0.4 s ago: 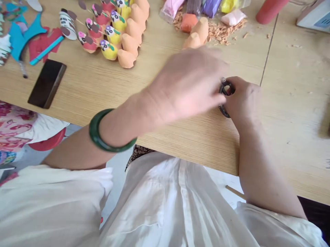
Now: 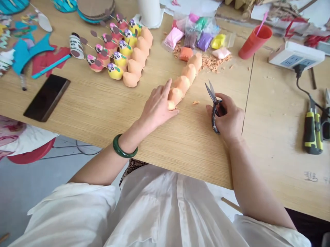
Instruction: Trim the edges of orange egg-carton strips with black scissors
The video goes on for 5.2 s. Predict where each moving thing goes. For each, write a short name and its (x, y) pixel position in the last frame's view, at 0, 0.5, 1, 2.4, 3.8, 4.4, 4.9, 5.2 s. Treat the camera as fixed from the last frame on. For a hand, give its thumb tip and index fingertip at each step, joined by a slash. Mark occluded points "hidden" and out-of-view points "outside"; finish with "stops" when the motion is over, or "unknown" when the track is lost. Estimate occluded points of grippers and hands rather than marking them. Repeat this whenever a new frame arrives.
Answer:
orange egg-carton strip: (186, 80) (196, 67) (201, 66) (202, 83) (204, 89) (206, 89) (204, 86) (201, 80)
black scissors: (216, 105) (215, 103) (209, 105) (201, 107) (197, 109) (196, 109) (198, 115) (201, 112)
left hand: (179, 114)/(175, 83) (183, 83)/(182, 76) (181, 77)/(186, 80) (180, 78)/(186, 89) (179, 75)/(188, 89) (181, 75)/(190, 92) (179, 75)/(188, 91) (174, 74)/(185, 85)
right hand: (206, 106)/(212, 99) (225, 92)/(201, 113) (221, 96)/(198, 116) (193, 108)/(204, 119) (186, 111)/(196, 122) (186, 114)/(188, 118) (183, 123)/(193, 124) (185, 120)/(191, 116)

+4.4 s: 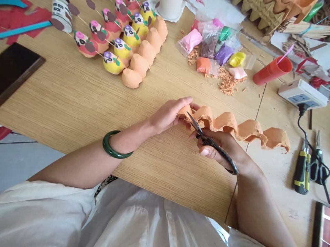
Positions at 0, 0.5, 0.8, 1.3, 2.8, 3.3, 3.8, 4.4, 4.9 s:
orange egg-carton strip: (227, 123) (224, 116) (221, 108) (221, 113) (219, 115) (216, 118) (218, 100) (208, 81) (175, 51)
black scissors: (207, 139) (206, 144) (210, 140) (208, 138) (208, 138) (205, 140) (209, 139) (219, 129) (201, 149)
left hand: (195, 91)/(200, 112) (193, 90)/(199, 109) (187, 87)/(196, 102) (191, 89)/(196, 108) (192, 90)/(196, 109) (192, 90)/(194, 107) (181, 82)/(194, 94) (195, 110)/(199, 90) (185, 88)/(185, 79)
right hand: (198, 151)/(193, 142) (188, 153)/(197, 148) (192, 149)/(195, 138) (192, 142)/(197, 132) (193, 140)/(199, 127) (190, 140)/(200, 143) (189, 142)/(199, 134) (203, 126)/(206, 122) (199, 145)/(204, 147)

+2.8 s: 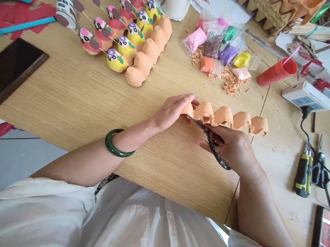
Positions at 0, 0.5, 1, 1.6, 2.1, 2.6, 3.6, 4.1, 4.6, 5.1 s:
orange egg-carton strip: (223, 116) (220, 119) (223, 101) (214, 81) (181, 50) (186, 62) (195, 85) (196, 91) (192, 85) (161, 46)
black scissors: (210, 139) (208, 141) (212, 140) (222, 130) (203, 149) (232, 126) (208, 129) (212, 144) (212, 135) (200, 104)
left hand: (197, 90)/(200, 109) (197, 90)/(197, 107) (185, 82)/(198, 94) (199, 110)/(204, 90) (190, 88)/(190, 79) (199, 102)/(199, 85) (202, 115)/(212, 101) (194, 111)/(214, 106) (194, 96)/(212, 98) (164, 35)/(180, 48)
right hand: (196, 140)/(202, 128) (193, 140)/(202, 144) (192, 142)/(202, 135) (207, 127)/(209, 123) (201, 145)/(206, 147) (218, 118)/(214, 117) (201, 131)/(205, 120) (202, 139)/(195, 140) (249, 113)/(254, 109) (202, 131)/(202, 114)

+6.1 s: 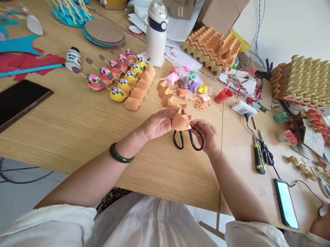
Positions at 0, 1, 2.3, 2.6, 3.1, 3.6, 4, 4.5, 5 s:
orange egg-carton strip: (172, 102) (175, 103) (186, 117) (186, 117) (186, 118) (181, 111) (178, 109) (181, 112) (181, 112)
black scissors: (188, 133) (206, 138) (200, 148) (202, 148) (202, 149) (206, 146) (200, 148) (199, 149) (197, 149)
left hand: (176, 111)/(185, 107) (183, 124)/(185, 114) (191, 128)/(193, 129) (193, 131)/(194, 129) (194, 133)/(194, 131) (192, 130)/(191, 124) (189, 133)/(191, 117) (189, 136)/(194, 120) (189, 137)/(195, 123)
right hand: (197, 121)/(191, 123) (204, 142)/(198, 132) (195, 150)/(188, 144) (200, 153)/(189, 144) (199, 155)/(189, 148) (206, 153)/(194, 144) (190, 159)/(195, 140) (187, 158)/(194, 140) (186, 156)/(193, 140)

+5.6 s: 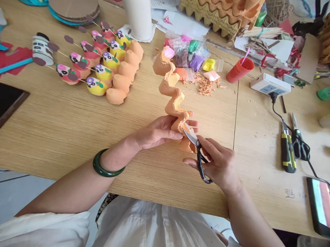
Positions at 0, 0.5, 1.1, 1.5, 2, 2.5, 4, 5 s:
orange egg-carton strip: (174, 104) (174, 100) (172, 100) (173, 102) (173, 103) (174, 105) (176, 111) (175, 108)
black scissors: (200, 149) (206, 147) (199, 142) (197, 143) (199, 145) (201, 148) (202, 149) (203, 143)
left hand: (185, 137)/(195, 117) (192, 132)/(186, 113) (185, 123)/(185, 111) (188, 130)/(187, 113) (188, 133)/(189, 119) (189, 133)/(189, 121) (194, 143)/(193, 125) (191, 132)/(190, 117)
right hand: (184, 160)/(194, 137) (189, 152)/(197, 134) (194, 143)/(196, 134) (200, 147)/(195, 133) (198, 147)/(197, 133) (186, 155)/(199, 136) (190, 152)/(200, 147) (192, 144)/(200, 136)

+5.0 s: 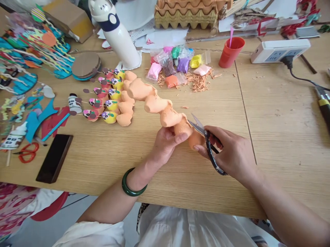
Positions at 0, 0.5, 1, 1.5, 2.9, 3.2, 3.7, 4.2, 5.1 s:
black scissors: (208, 139) (205, 146) (205, 146) (206, 146) (218, 132) (222, 132) (206, 136) (205, 139) (205, 142)
left hand: (187, 133)/(186, 119) (191, 138)/(185, 120) (192, 137)/(185, 119) (195, 142)/(188, 124) (177, 122)/(179, 116) (178, 123)/(181, 117) (183, 129)/(185, 119) stops
right hand: (195, 144)/(204, 133) (193, 149)/(202, 132) (196, 147)/(206, 144) (196, 146)/(206, 145) (209, 126)/(203, 134) (209, 134)/(207, 123) (210, 136)/(199, 127) (211, 140)/(200, 131) (208, 143)/(202, 142)

